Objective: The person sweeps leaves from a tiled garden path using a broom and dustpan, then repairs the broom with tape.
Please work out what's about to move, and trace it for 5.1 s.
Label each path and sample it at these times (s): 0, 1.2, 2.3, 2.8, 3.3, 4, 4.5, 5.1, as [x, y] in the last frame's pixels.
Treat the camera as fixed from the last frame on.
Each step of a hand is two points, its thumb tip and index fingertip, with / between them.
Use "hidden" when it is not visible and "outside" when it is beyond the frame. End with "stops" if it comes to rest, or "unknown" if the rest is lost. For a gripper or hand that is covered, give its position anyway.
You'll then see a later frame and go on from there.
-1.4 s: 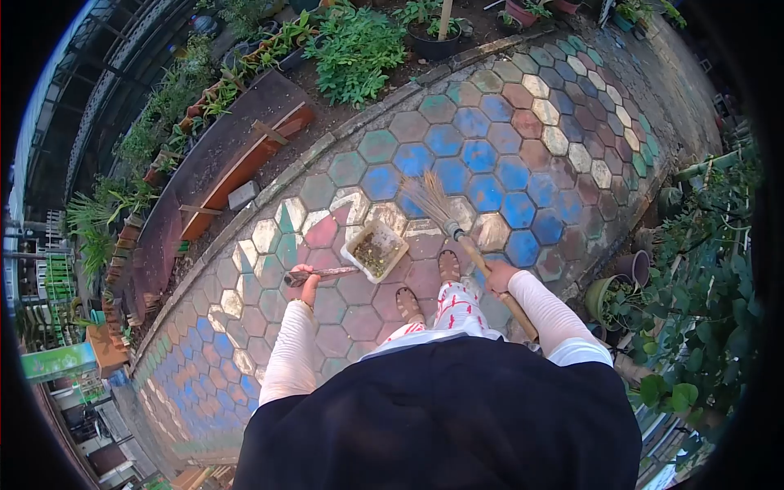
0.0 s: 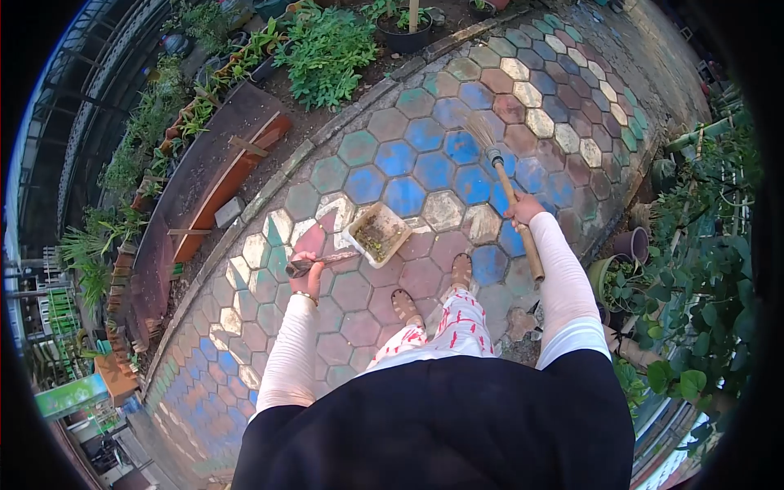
straw broom with wooden handle: [502, 175] [543, 211] [483, 335] [549, 322] [558, 343] [460, 400] [468, 397] [518, 407]
white long-handled dustpan: [375, 235] [417, 217] [417, 266] [432, 290] [430, 300] [404, 327] [403, 362] [417, 371]
left hand: [318, 265]/[310, 259] [343, 250]/[335, 242] [358, 267]/[354, 260] [365, 296]/[360, 289] [367, 309]/[363, 305] [344, 324]/[339, 317] [350, 354]/[347, 348] [357, 365]/[353, 359]
right hand: [506, 219]/[506, 203] [556, 281]/[557, 256] [490, 404]/[498, 373] [530, 374]/[537, 356] [541, 403]/[550, 380] [451, 459]/[467, 433] [448, 438]/[459, 423] [491, 429]/[492, 424]

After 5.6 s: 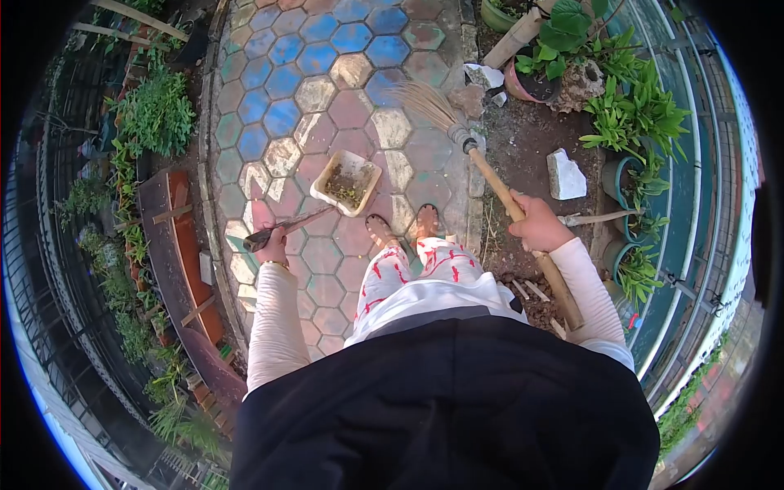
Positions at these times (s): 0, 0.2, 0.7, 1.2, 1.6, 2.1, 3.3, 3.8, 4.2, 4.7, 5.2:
straw broom with wooden handle: [472, 149] [468, 127] [419, 169] [348, 183] [342, 271] [300, 227] [257, 253] [238, 215] [220, 215] [227, 198] [205, 258]
white long-handled dustpan: [345, 184] [344, 185] [321, 199] [288, 240] [282, 252] [277, 268] [241, 299] [226, 294] [225, 289] [223, 285] [219, 317]
left hand: [281, 229]/[269, 226] [281, 229]/[271, 228] [269, 235]/[260, 234] [250, 286]/[242, 287] [256, 281]/[250, 282] [254, 305]/[247, 306] [233, 329]/[228, 329] [223, 333]/[219, 335] [222, 331]/[218, 334] [228, 335]/[225, 338] [226, 352]/[222, 355]
right hand: [510, 228]/[511, 192] [487, 194]/[487, 167] [483, 256]/[480, 212] [383, 226]/[381, 210] [409, 343]/[405, 302] [359, 290]/[354, 263] [312, 303]/[303, 264] [271, 226]/[269, 214] [255, 235]/[247, 206] [255, 207]/[253, 190] [235, 281]/[227, 252]

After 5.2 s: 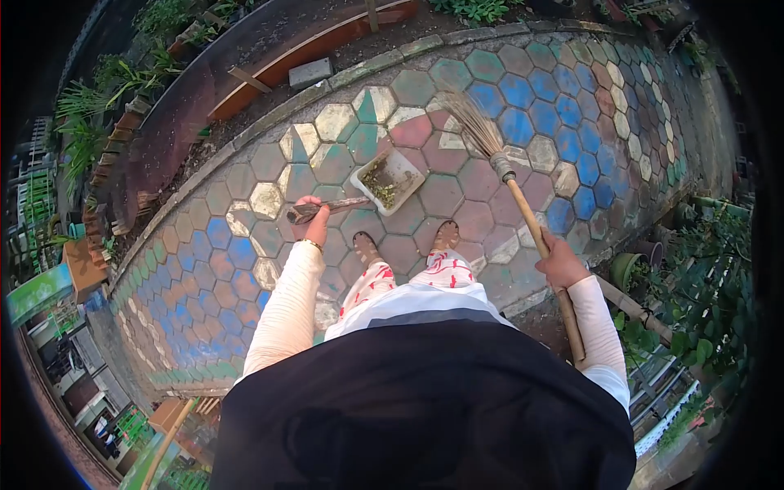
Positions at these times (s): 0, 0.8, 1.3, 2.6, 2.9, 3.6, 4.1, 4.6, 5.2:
straw broom with wooden handle: [511, 181] [405, 194] [400, 100] [439, 75] [352, 131] [293, 158] [279, 179] [256, 215] [277, 205]
white long-handled dustpan: [387, 183] [303, 199] [296, 180] [297, 184] [282, 194] [224, 251] [230, 261] [225, 265] [227, 269]
left hand: [326, 206]/[316, 201] [249, 232]/[240, 228] [240, 242]/[231, 240] [246, 250]/[236, 250] [230, 269]/[223, 270] [202, 302]/[196, 302] [208, 309]/[203, 309] [210, 312]/[205, 313] [212, 320]/[206, 321]
right hand: [539, 264]/[542, 228] [446, 281]/[450, 241] [427, 141]/[427, 130] [455, 117]/[456, 104] [406, 169]/[395, 145] [330, 205]/[328, 180] [318, 231]/[320, 204] [301, 257]/[295, 230] [325, 251]/[318, 223]

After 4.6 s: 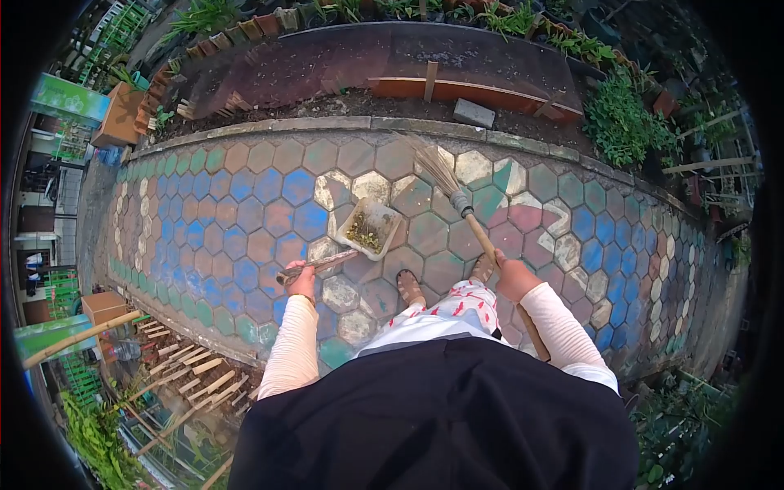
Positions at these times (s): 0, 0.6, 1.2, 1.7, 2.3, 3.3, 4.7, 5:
straw broom with wooden handle: [469, 214] [489, 220] [469, 235] [436, 287] [438, 301] [494, 340] [450, 382] [481, 364]
white long-handled dustpan: [368, 230] [368, 235] [368, 244] [362, 250] [362, 261] [381, 294] [396, 307] [392, 310]
left hand: [310, 266]/[300, 262] [307, 276]/[297, 271] [308, 271]/[299, 268] [313, 265]/[304, 262] [314, 279]/[308, 275] [325, 308]/[319, 302] [350, 309]/[345, 303] [344, 312]/[339, 304]
right hand: [501, 278]/[498, 251] [519, 284]/[515, 257] [502, 299]/[498, 270] [486, 344]/[476, 313] [477, 349]/[472, 321] [509, 407]/[514, 377] [460, 442]/[467, 415] [470, 416]/[480, 397]

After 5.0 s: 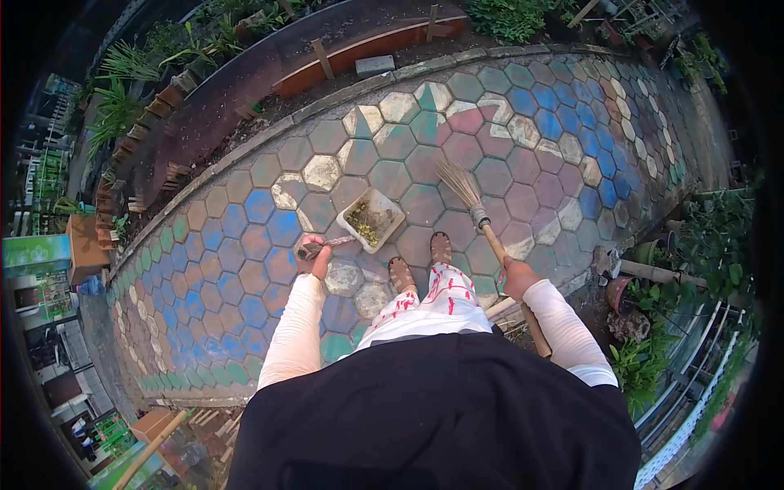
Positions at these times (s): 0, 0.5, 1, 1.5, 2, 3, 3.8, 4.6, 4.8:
straw broom with wooden handle: [486, 227] [521, 239] [467, 278] [435, 259] [427, 209] [283, 96] [359, 119] [377, 58] [323, 66]
white long-handled dustpan: [370, 222] [366, 233] [357, 242] [350, 248] [339, 250] [288, 222] [419, 198] [426, 140] [427, 138]
left hand: [327, 248]/[319, 243] [303, 261]/[296, 255] [308, 265]/[301, 258] [299, 278]/[291, 275] [293, 292]/[284, 290] [307, 298]/[301, 306] [498, 215]/[504, 224] [459, 160]/[463, 167] [459, 153]/[463, 160]
right hand: [512, 286]/[510, 263] [534, 302]/[539, 274] [505, 334]/[502, 314] [480, 309]/[474, 291] [475, 269]/[467, 241] [333, 88]/[329, 88] [387, 69]/[379, 76] [375, 8]/[371, 22] [345, 18]/[338, 33]

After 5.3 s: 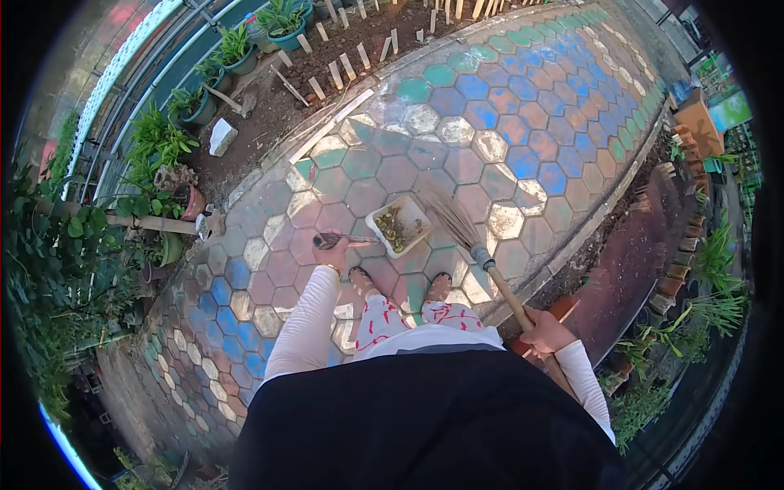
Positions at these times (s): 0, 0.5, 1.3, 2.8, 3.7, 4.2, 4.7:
straw broom with wooden handle: [490, 267] [449, 236] [404, 211] [273, 162] [225, 206] [198, 189] [217, 205]
white long-handled dustpan: [398, 227] [337, 229] [290, 244] [229, 180] [194, 232] stops
left hand: [346, 240]/[337, 233] [302, 244]/[293, 239] [250, 280]/[243, 279] [217, 194]/[210, 191] [179, 256]/[174, 257] [181, 258]/[175, 259] [177, 263]/[172, 263]
right hand: [525, 335]/[522, 309] [474, 282]/[475, 274] [425, 258]/[429, 245] [307, 165]/[307, 157] [242, 221]/[246, 210] [215, 208]/[218, 198] [232, 232]/[236, 212]

